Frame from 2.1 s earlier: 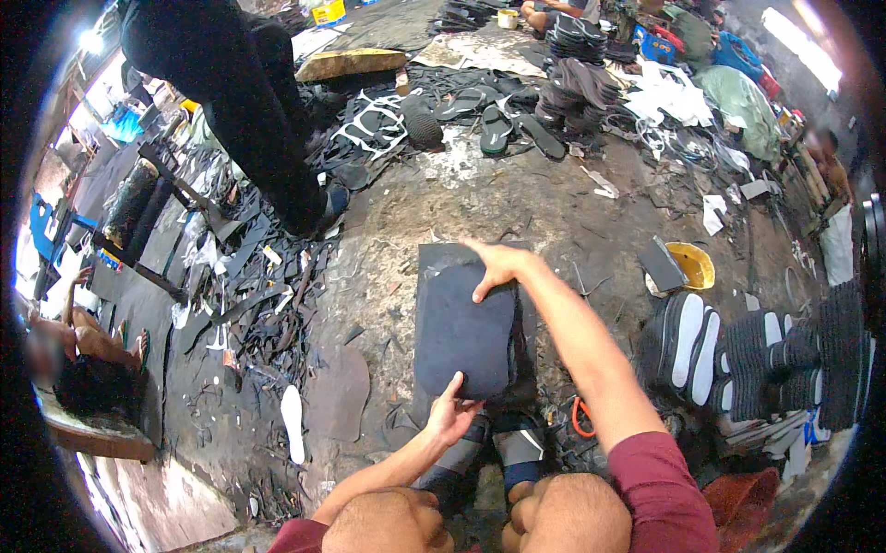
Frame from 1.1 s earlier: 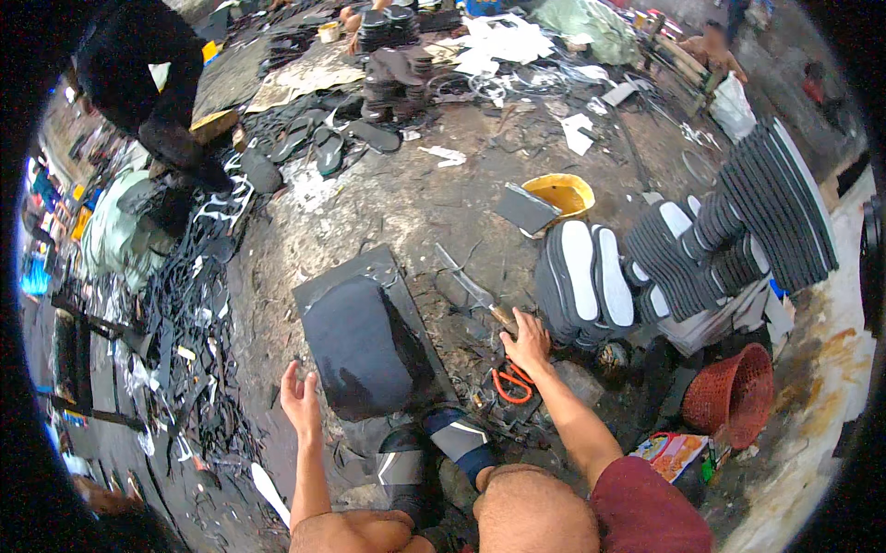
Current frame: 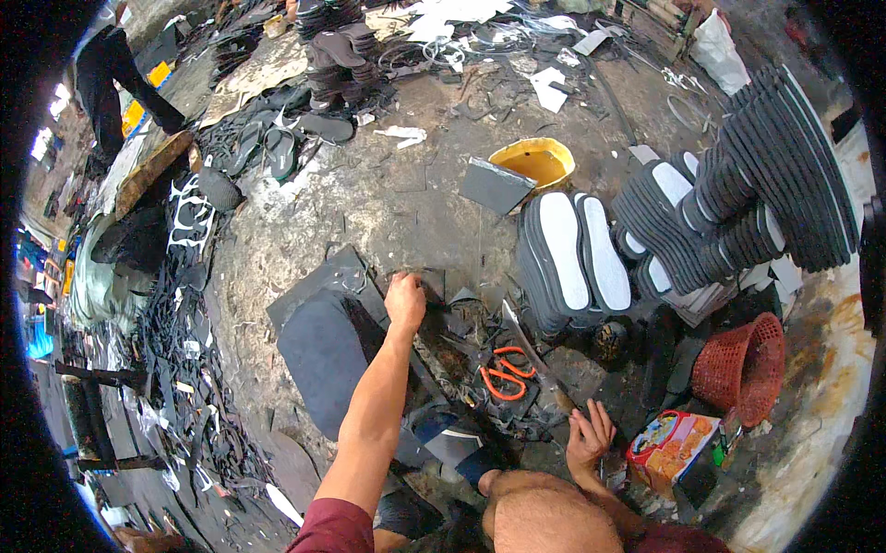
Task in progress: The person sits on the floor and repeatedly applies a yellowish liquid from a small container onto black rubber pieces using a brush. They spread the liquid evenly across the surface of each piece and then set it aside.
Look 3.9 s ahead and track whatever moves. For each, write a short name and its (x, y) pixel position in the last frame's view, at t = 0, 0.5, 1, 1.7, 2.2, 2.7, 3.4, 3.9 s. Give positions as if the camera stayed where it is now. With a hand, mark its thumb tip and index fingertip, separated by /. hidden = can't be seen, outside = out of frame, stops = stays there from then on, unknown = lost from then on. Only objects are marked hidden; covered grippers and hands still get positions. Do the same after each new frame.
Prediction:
yellow glue container: (532, 165) (532, 165) (532, 165) (532, 165) (526, 166) (521, 164) (448, 276) (432, 272)
flat gray glue spreader: (496, 185) (496, 185) (496, 185) (496, 185) (491, 190) (487, 192) (480, 328) (471, 322)
small dark rubber scraps: (419, 282) (444, 394) (449, 345) hidden hidden hidden hidden hidden
left hand: (420, 288)/(414, 273) (440, 401)/(443, 391) (411, 352)/(443, 347) (122, 298)/(133, 293) (338, 321)/(329, 308) (350, 300)/(343, 281) (404, 300)/(390, 293) (433, 301)/(414, 279)
right hand: (581, 418)/(580, 408) (435, 311)/(431, 285) (446, 350)/(438, 334) (452, 306)/(455, 285) (482, 209)/(523, 203) (480, 207)/(509, 196) (481, 311)/(489, 290) (494, 325)/(497, 317)

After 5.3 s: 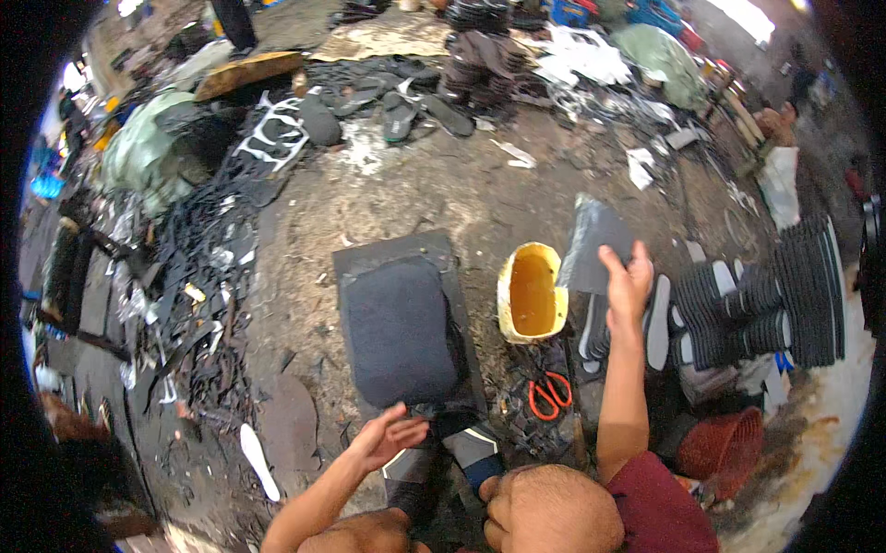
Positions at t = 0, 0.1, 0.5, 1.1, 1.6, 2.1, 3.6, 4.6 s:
flat gray glue spreader: (595, 246) (588, 267) (624, 309) (574, 369) (555, 285) (568, 277) (360, 284) (370, 317)
left hand: (397, 404)/(409, 408) (391, 382)/(413, 391) (446, 425)/(456, 412) (515, 281)/(517, 274) (320, 340)/(311, 327) (413, 400)/(418, 370) (427, 404)/(432, 373) (438, 404)/(445, 377)
right hand: (603, 250)/(616, 235) (603, 267)/(613, 253) (627, 333)/(634, 341) (612, 372)/(603, 368) (553, 282)/(568, 264) (585, 280)/(575, 262) (388, 284)/(375, 273) (401, 294)/(384, 303)

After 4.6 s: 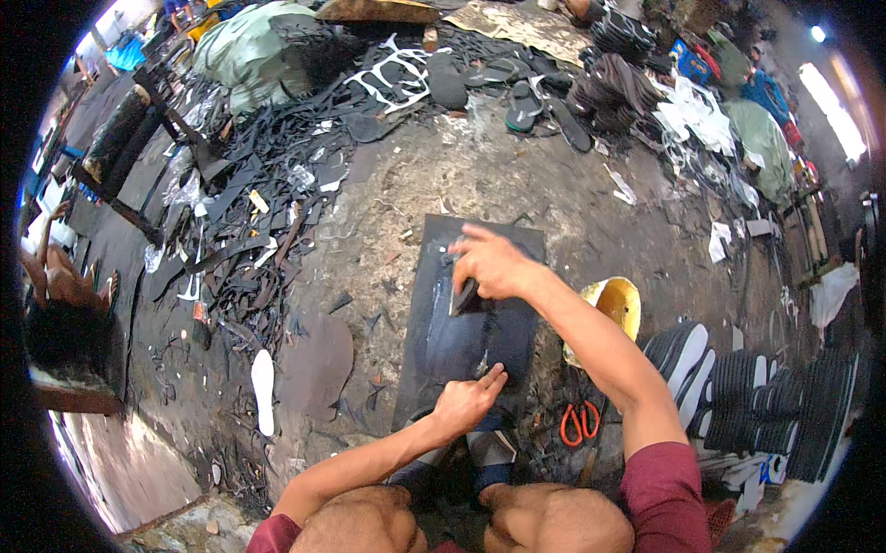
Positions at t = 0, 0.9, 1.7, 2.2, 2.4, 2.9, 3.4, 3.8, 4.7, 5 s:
flat gray glue spreader: (462, 292) (487, 268) (476, 407) (558, 313) (532, 272) (479, 294) (432, 311) (419, 398) (510, 322) (492, 277)
black rubber sheet: (478, 318) (478, 318) (466, 298) (379, 268) stops
left hand: (483, 396)/(500, 373) (468, 376)/(473, 356) (433, 321)/(416, 303) (354, 303)/(324, 286) (458, 379)/(464, 351) (459, 394)/(476, 370) (484, 432)/(511, 411) (491, 482)/(516, 468) (481, 394)/(496, 373) (474, 383)/(489, 362)
right hand: (488, 279)/(468, 281) (501, 284)/(494, 270) (511, 416)/(489, 401) (566, 331)/(579, 304) (542, 273)/(557, 246) (423, 308)/(411, 307) (453, 317)/(439, 306) (449, 401)/(433, 383) (536, 327)/(521, 310) (512, 295)/(508, 275)

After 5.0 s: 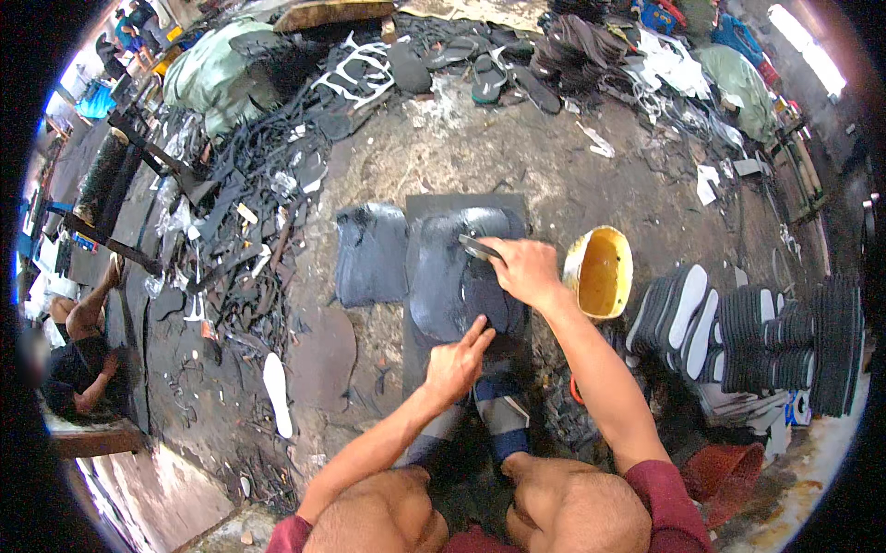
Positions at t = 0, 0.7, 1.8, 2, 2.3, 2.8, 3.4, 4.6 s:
flat gray glue spreader: (479, 247) (485, 344) (514, 215) (502, 244) (485, 248) (456, 309) (523, 242) (518, 262)
black rubber sheet: (467, 272) (470, 282) (375, 254) stops
left hand: (477, 354)/(489, 331) (417, 323)/(407, 308) (472, 362)/(484, 331) (473, 362)/(485, 332) (473, 365)/(486, 332) (410, 327)/(406, 311) (424, 331)/(415, 316) (461, 346)/(462, 328)
right hand: (501, 262)/(494, 243) (500, 359)/(479, 350) (524, 233)/(524, 207) (496, 272)/(481, 248) (510, 267)/(490, 250) (484, 314)/(462, 304) (532, 265)/(526, 240) (527, 283)/(530, 256)

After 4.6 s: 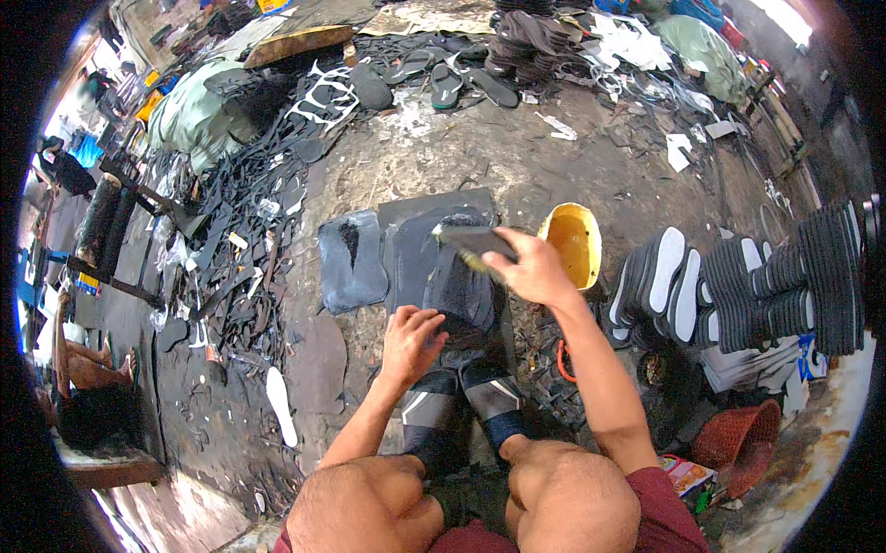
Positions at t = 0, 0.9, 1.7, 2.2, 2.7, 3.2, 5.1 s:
flat gray glue spreader: (472, 245) (577, 235) (564, 246) (454, 215) (434, 256) (440, 342) (557, 261)
black rubber sheet: (446, 271) (356, 189) (333, 264) stops
left hand: (436, 336)/(434, 318) (312, 182)/(310, 176) (437, 325)/(425, 293) (458, 353)/(457, 336) (459, 352)/(459, 331) (365, 330)/(359, 318) (442, 308)/(441, 302)
right hand: (483, 263)/(484, 238) (578, 242)/(584, 229) (566, 253)/(572, 238) (464, 225)/(467, 204) (458, 251)/(445, 236) (463, 340)/(439, 340) (559, 274)/(567, 262)

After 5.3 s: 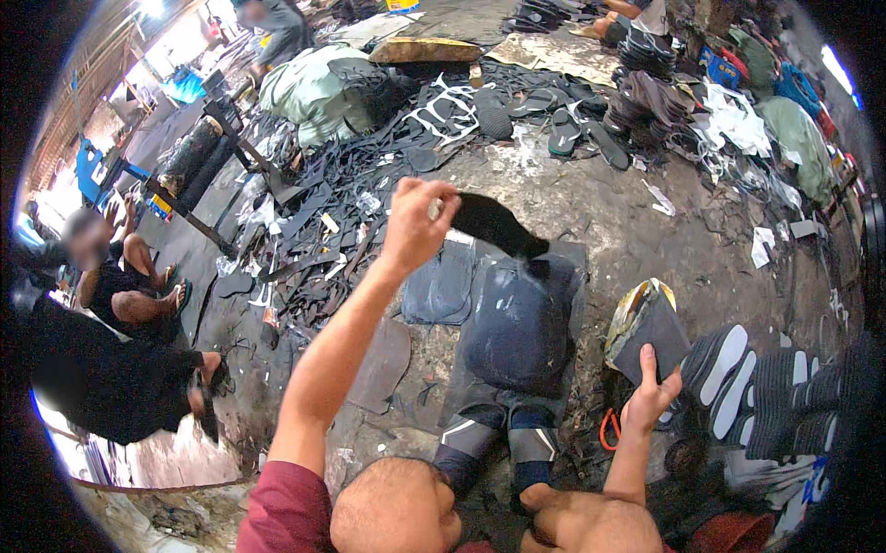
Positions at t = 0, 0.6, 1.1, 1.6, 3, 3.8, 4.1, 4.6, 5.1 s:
flat gray glue spreader: (648, 336) (631, 329) (669, 320) (686, 322) (497, 302) (537, 290) (553, 320) (553, 259) (511, 361)
black rubber sheet: (491, 224) (425, 258) (438, 273) stops
left hand: (458, 205)/(456, 199) (418, 278)/(417, 277) (493, 319)/(467, 289) (504, 383)/(515, 361) (517, 402)/(534, 374) (527, 389)/(539, 370) (520, 390)/(535, 369) (517, 377)/(531, 359) (450, 334)/(446, 314)
right hand: (649, 347)/(659, 337) (634, 339)/(643, 328) (671, 320)/(694, 306) (698, 319)/(695, 294) (515, 306)/(501, 298) (561, 284)/(540, 281) (578, 318)/(568, 301) (562, 276)/(557, 255) (534, 372)/(513, 360)

